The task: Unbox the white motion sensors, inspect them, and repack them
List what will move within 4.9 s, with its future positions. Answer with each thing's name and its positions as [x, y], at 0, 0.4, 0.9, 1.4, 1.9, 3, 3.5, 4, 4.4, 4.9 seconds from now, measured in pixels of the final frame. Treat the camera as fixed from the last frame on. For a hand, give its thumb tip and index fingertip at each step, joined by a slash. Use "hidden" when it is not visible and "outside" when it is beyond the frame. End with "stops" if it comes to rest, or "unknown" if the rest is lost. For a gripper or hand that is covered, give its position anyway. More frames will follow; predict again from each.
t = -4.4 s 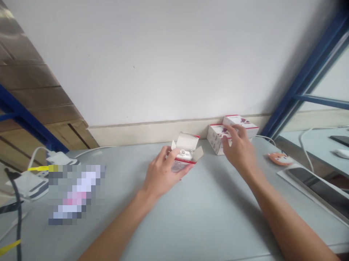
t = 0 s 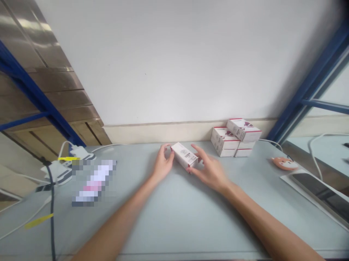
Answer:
white and red cardboard box: [184, 155] [180, 154] [164, 147] stops
white and red cardboard box: [244, 130] [244, 130] [244, 130] [244, 131] [181, 153] [205, 172] [190, 163] [189, 159] [188, 157] [189, 156]
small white square mounting bracket: hidden hidden hidden hidden hidden hidden [191, 160] [191, 157] [193, 159] [212, 147]
left hand: [175, 150]/[171, 145] [192, 174]/[194, 154] [160, 157]/[169, 147] [160, 157]/[169, 146] [185, 154]/[179, 144] [202, 184]/[209, 178] [198, 172]/[193, 162] [188, 164]/[188, 165] [185, 164]/[192, 166] [187, 162]/[189, 159]
right hand: [189, 169]/[193, 146] [193, 165]/[187, 158] [231, 142]/[231, 131] [241, 137]/[254, 129] [203, 153]/[190, 160] [205, 150]/[202, 153] [201, 165]/[195, 159] [207, 158]/[199, 154] [197, 164]/[195, 157] [215, 151]/[215, 147]

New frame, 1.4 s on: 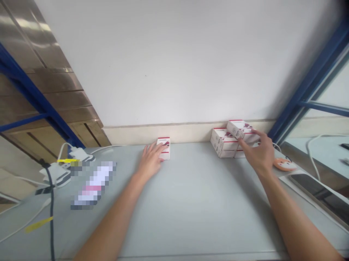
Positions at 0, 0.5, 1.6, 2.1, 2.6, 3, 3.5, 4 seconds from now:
white and red cardboard box: [243, 131] [181, 154] [205, 173] [190, 164] [189, 160] [188, 158] stops
small white square mounting bracket: hidden hidden hidden [191, 161] [191, 158] [193, 160] [212, 148] [199, 164]
left hand: [160, 158]/[169, 147] [185, 155]/[179, 145] [201, 185]/[209, 179] [198, 173]/[192, 163] [188, 164]/[187, 166] [185, 165]/[192, 167] [186, 163]/[189, 160] [186, 163]/[189, 155]
right hand: [239, 138]/[253, 130] [202, 154]/[190, 161] [204, 151]/[202, 154] [201, 166]/[195, 161] [207, 159]/[198, 155] [197, 165]/[194, 158] [214, 152]/[214, 148] [207, 160]/[201, 153]

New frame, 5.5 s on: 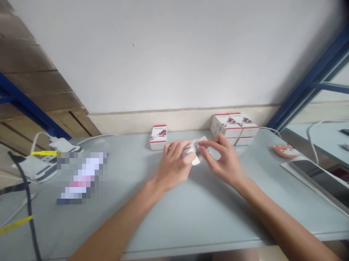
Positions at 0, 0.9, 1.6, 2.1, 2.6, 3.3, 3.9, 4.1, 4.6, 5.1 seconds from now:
white and red cardboard box: [192, 151] [181, 137] [175, 143] stops
white motion sensor: hidden [236, 130] [198, 147] [198, 147] [191, 149] [189, 157] [190, 161] [190, 161] [192, 167] [195, 167]
clear plastic bag: hidden [233, 131] [200, 144] [200, 144] [196, 137] [198, 136] stops
left hand: [188, 158]/[194, 158] [179, 149]/[182, 135] [201, 152]/[200, 150] [191, 146]/[196, 144] [186, 144]/[196, 144] [182, 146]/[196, 146] [184, 155]/[195, 151] [184, 156]/[195, 152] [187, 157]/[200, 162] [190, 157]/[202, 163]
right hand: [202, 148]/[199, 145] [256, 119]/[254, 125] [219, 133]/[214, 134] [214, 140]/[215, 141] [203, 121]/[202, 120] [200, 144]/[193, 138] [195, 138]/[199, 148] [197, 137]/[203, 147] [234, 111]/[233, 120] [254, 102]/[250, 112]

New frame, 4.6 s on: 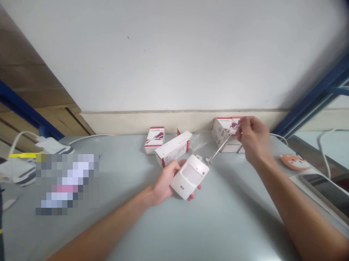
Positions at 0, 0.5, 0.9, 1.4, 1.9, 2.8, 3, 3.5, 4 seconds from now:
left hand: [184, 165]/[198, 172] [187, 166]/[200, 173] [184, 165]/[197, 168] [184, 167]/[196, 169] [181, 167]/[195, 167] [180, 169]/[195, 168] [181, 169]/[195, 168] [181, 168]/[196, 168] [181, 167]/[195, 164]
right hand: [240, 117]/[237, 126] [263, 107]/[258, 118] [264, 108]/[259, 119] [252, 117]/[254, 114] [251, 116]/[256, 113] [258, 113]/[263, 112] [257, 114]/[264, 111] [258, 114]/[265, 111] [253, 113]/[255, 112]

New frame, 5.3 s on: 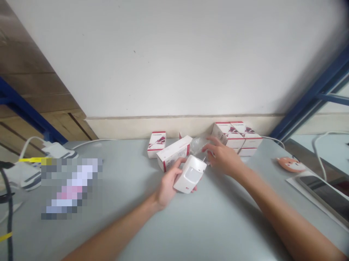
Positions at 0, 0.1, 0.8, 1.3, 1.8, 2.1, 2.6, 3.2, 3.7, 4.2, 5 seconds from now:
white motion sensor: [190, 174] [190, 174] [188, 172] [185, 169] [186, 167] [189, 166] [185, 160] [191, 161] [195, 161] [197, 161] [194, 165]
clear plastic bag: [199, 145] [199, 145] [210, 132] [201, 135] [197, 140] [198, 141] [190, 137] [194, 141] [196, 150] [197, 157] [195, 163]
left hand: [183, 170]/[191, 164] [183, 170]/[191, 164] [181, 167]/[190, 160] [178, 165]/[187, 157] [178, 163]/[182, 146] [182, 160]/[185, 146] [177, 156]/[176, 145] [185, 163]/[186, 152] [191, 168]/[194, 159] [194, 172]/[195, 157] [199, 178]/[195, 166]
right hand: [209, 152]/[204, 151] [210, 155]/[204, 152] [216, 133]/[217, 134] [206, 141]/[208, 143] [200, 146]/[199, 146] [203, 142]/[198, 145] [194, 152]/[188, 153] [197, 169]/[195, 157] [200, 174]/[196, 161] [200, 175]/[196, 165] [196, 181]/[191, 176]

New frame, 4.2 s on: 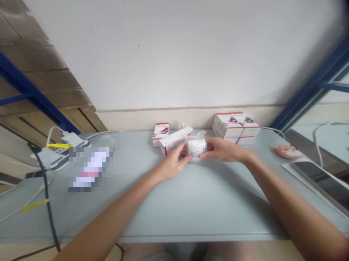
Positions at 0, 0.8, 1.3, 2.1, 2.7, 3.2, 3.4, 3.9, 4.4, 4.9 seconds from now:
white motion sensor: [197, 147] [194, 151] [187, 140] [175, 136] [175, 136] [185, 135] [186, 137] [188, 149] [188, 147] [190, 137]
clear plastic bag: [197, 143] [195, 149] [186, 138] [180, 136] [182, 136] [188, 135] [188, 136] [190, 147] [189, 146] [191, 137]
left hand: [194, 156]/[195, 144] [198, 161]/[195, 152] [192, 149]/[188, 140] [177, 134]/[176, 123] [178, 135]/[174, 124] [189, 143]/[187, 129] [190, 147]/[179, 127] [191, 158]/[182, 142] [177, 135]/[192, 134] [185, 138]/[192, 143]
right hand: [199, 158]/[196, 151] [196, 165]/[191, 161] [190, 159]/[189, 153] [204, 131]/[196, 137] [200, 132]/[195, 139] [202, 133]/[206, 140] [204, 135]/[208, 138] [202, 135]/[208, 139] [203, 134]/[207, 139] [207, 129]/[211, 136]

